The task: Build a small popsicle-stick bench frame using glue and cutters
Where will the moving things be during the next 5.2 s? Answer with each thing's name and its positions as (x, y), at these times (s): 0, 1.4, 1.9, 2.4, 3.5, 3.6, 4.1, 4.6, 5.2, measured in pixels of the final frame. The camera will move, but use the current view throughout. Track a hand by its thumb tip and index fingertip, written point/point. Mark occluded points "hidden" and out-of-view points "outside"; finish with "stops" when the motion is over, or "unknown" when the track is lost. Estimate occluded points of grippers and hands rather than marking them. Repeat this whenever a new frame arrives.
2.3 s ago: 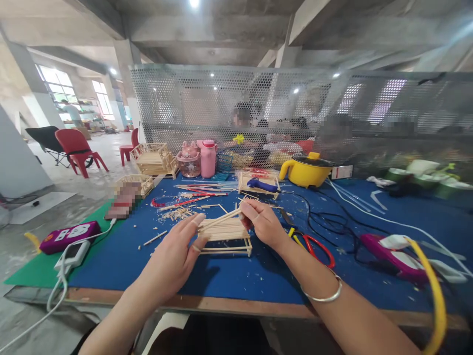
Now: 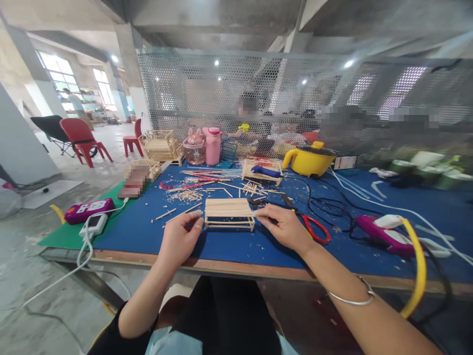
thin wooden stick: (229, 215) (228, 215) (228, 216) (229, 216) (234, 180) (234, 180) (238, 178) (247, 198) (235, 177)
blue-handled cutters: (285, 202) (285, 202) (285, 202) (285, 202) (269, 206) (268, 208) (275, 173) (270, 181) (260, 196)
left hand: (203, 219)/(203, 213) (204, 220)/(208, 219) (200, 228)/(208, 219) (207, 219)/(209, 218) (227, 184)/(221, 195) (226, 185)/(220, 196) (233, 181)/(232, 195) (244, 197)/(236, 209) (233, 178)/(229, 193)
right hand: (259, 217)/(252, 216) (255, 215)/(254, 219) (255, 215)/(254, 217) (256, 214)/(255, 218) (265, 216)/(274, 210) (261, 222)/(272, 218) (293, 176)/(298, 193) (266, 223)/(243, 186) (268, 222)/(251, 186)

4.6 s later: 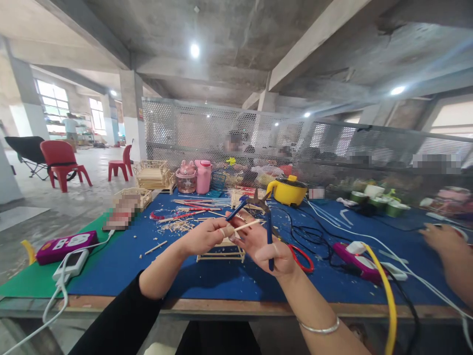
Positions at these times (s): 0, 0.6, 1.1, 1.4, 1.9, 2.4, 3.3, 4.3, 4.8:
thin wooden stick: (238, 229) (226, 209) (232, 214) (232, 215) (232, 217) (226, 215) (202, 202) (226, 243) (220, 247)
blue-handled cutters: (256, 214) (248, 227) (247, 231) (246, 232) (246, 236) (243, 239) (265, 218) (273, 235) (273, 235)
left hand: (236, 228)/(229, 239) (225, 210)/(222, 224) (230, 216)/(222, 231) (233, 221)/(229, 230) (232, 220)/(226, 236) (232, 223)/(216, 234) (209, 203)/(209, 210) (185, 247)/(189, 230) (198, 251)/(198, 246)
right hand: (256, 254)/(234, 218) (257, 252)/(240, 217) (257, 253)/(238, 222) (257, 254)/(239, 228) (252, 252)/(239, 226) (249, 258)/(230, 240) (267, 246)/(252, 223) (246, 242)/(242, 246) (245, 248)/(239, 250)

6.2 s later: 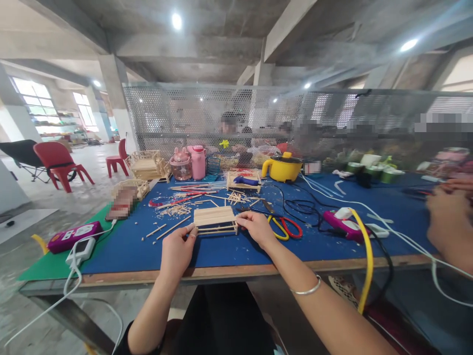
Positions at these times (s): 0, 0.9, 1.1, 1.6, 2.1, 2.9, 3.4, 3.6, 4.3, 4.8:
left hand: (196, 229)/(195, 225) (195, 227)/(195, 225) (196, 228)/(197, 226) (196, 224)/(195, 228) (196, 224)/(189, 217) (189, 220)/(188, 216) (194, 222)/(188, 217) (194, 225)/(196, 218) (230, 239)/(223, 220) (232, 239)/(222, 219)
right hand: (237, 219)/(235, 221) (237, 220)/(236, 221) (237, 220)/(236, 222) (236, 220)/(236, 221) (235, 220)/(236, 217) (235, 221)/(235, 220) (235, 221)/(235, 220) (235, 221)/(234, 220) (248, 217)/(241, 212) (242, 188)/(243, 176)

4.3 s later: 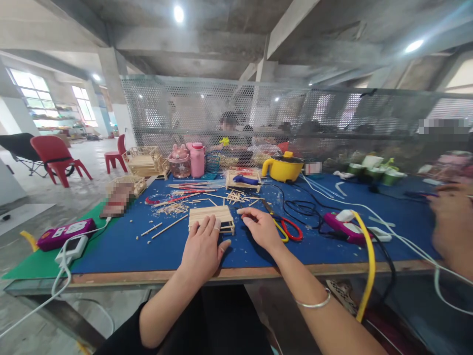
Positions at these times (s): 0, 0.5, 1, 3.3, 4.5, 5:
blue hot glue gun: (246, 180) (241, 179) (249, 170) (255, 216) (209, 219) (236, 206)
left hand: (227, 240)/(220, 220) (229, 241)/(220, 219) (229, 240)/(221, 220) (170, 222)/(171, 219) stops
right hand: (246, 217)/(240, 212) (242, 188)/(243, 175) (243, 174)/(245, 179) (260, 222)/(255, 219) (214, 227)/(210, 223) (239, 212)/(238, 209)

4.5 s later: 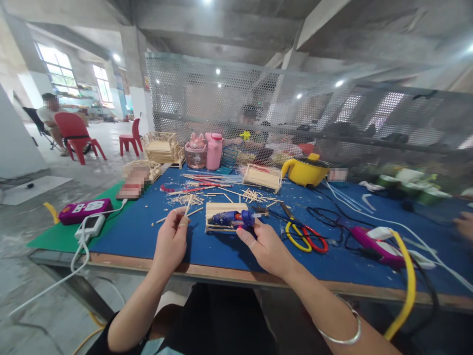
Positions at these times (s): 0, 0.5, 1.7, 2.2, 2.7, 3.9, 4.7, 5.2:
thin wooden stick: (187, 209) (190, 208) (245, 236) (232, 221) (231, 220) (235, 220) (230, 220) (230, 221)
blue hot glue gun: (234, 219) (264, 208) (268, 177) stops
left hand: (188, 217)/(189, 210) (189, 217)/(191, 211) (227, 234)/(237, 215) (200, 226)/(196, 206) (205, 227)/(206, 217) (234, 239)/(231, 217) (214, 229)/(205, 213) (209, 224)/(207, 226)
right hand: (238, 227)/(231, 221) (265, 215)/(261, 210) (261, 241)/(260, 241) (257, 222)/(257, 228) (255, 220)/(254, 225) (251, 219)/(251, 222) (257, 218)/(258, 224) (252, 220)/(256, 228)

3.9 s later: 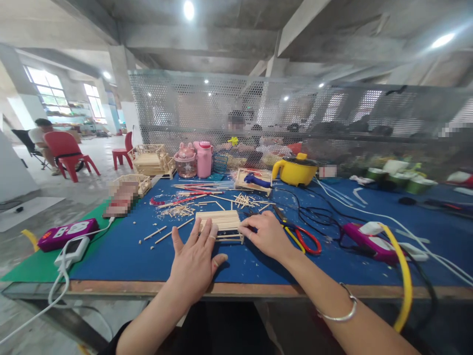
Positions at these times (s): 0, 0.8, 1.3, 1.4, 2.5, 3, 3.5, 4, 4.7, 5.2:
left hand: (224, 250)/(220, 226) (203, 241)/(193, 225) (197, 236)/(197, 237) (197, 236)/(197, 238) (199, 239)/(199, 228) (212, 251)/(211, 226) (165, 234)/(166, 239) (161, 231)/(160, 228) (194, 208)/(198, 209) (190, 206)/(194, 207)
right hand: (240, 226)/(240, 230) (246, 224)/(249, 231) (242, 228)/(247, 236) (242, 228)/(246, 236) (244, 221)/(252, 233) (254, 207)/(255, 222) (252, 208)/(251, 220) (272, 201)/(282, 215) (218, 200)/(219, 199) (229, 196)/(230, 194)

